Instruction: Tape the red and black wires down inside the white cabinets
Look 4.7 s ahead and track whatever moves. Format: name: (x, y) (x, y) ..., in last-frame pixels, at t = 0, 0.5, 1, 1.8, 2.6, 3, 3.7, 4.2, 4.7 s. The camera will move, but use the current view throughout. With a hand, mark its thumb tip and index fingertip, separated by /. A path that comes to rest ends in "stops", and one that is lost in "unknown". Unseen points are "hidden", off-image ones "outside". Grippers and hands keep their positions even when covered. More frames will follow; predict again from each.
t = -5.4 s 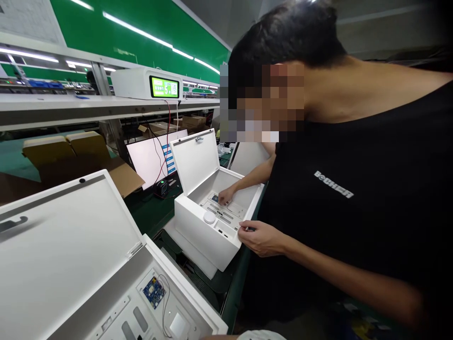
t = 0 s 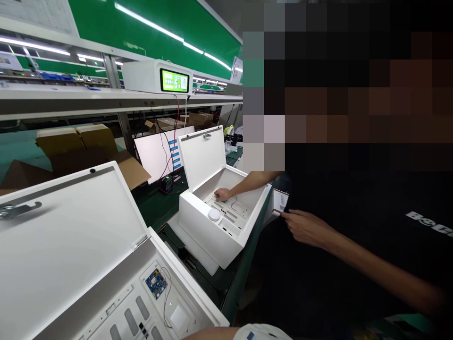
right hand: (300, 207)/(289, 218) outside unknown

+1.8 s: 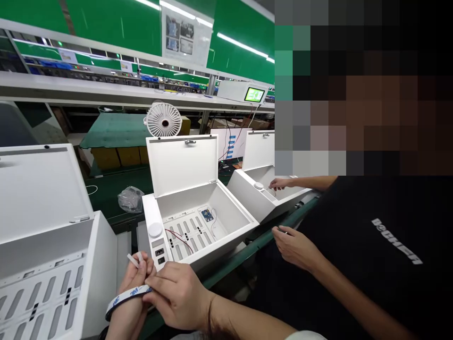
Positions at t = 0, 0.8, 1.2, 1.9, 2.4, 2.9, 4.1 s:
tape roll with yellow core: (129, 301) (127, 292) (135, 284) (149, 290) (153, 295) (156, 285) (136, 275)
bunch of white tape backing strips: (134, 261) (98, 315) (82, 298) (108, 304) (118, 311) (116, 306) (115, 285)
left hand: (151, 258)/(149, 256) (96, 313)/(110, 308) (89, 296)/(96, 276) (129, 290)/(131, 285) (142, 298)/(145, 291) (141, 302)/(148, 293) (138, 275)/(144, 267)
right hand: (145, 300)/(143, 286) (140, 288)/(146, 283) (151, 276)/(154, 271) (163, 277)/(166, 274) (165, 285)/(162, 268) (168, 284)/(166, 278) (144, 270)/(140, 266)

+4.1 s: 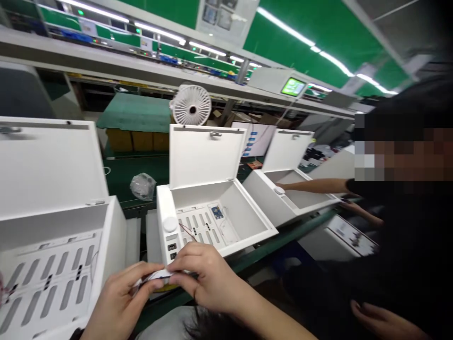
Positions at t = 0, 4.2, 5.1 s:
tape roll with yellow core: (160, 280) (231, 253) (170, 223)
bunch of white tape backing strips: (136, 286) (201, 249) (148, 228)
left hand: (160, 279)/(165, 269) (223, 249)/(211, 247) (170, 222)/(172, 224)
right hand: (171, 280)/(166, 273) (252, 251)/(247, 240) (188, 219)/(180, 205)

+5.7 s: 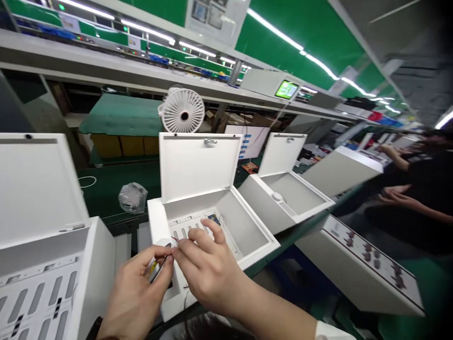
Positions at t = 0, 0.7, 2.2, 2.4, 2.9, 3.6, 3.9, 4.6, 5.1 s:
tape roll with yellow core: (156, 267) (304, 260) hidden (308, 200) stops
left hand: (175, 257)/(174, 252) (313, 259)/(292, 257) unknown
right hand: (185, 257)/(176, 258) (366, 258)/(365, 252) (271, 196)/(268, 196) stops

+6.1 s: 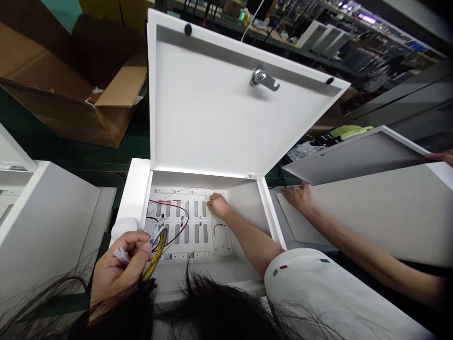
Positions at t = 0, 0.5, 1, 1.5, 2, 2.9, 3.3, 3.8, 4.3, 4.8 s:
tape roll with yellow core: (155, 251) (155, 250) (153, 250) (154, 249) (154, 250) (153, 249) (154, 245) (154, 241) stops

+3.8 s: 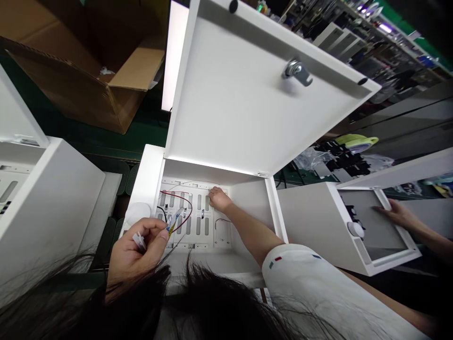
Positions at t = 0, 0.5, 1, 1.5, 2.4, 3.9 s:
right hand: (212, 199)/(211, 199) (214, 198)/(212, 200) (212, 197)/(213, 202) (214, 195)/(213, 198) (219, 190)/(217, 193) unknown

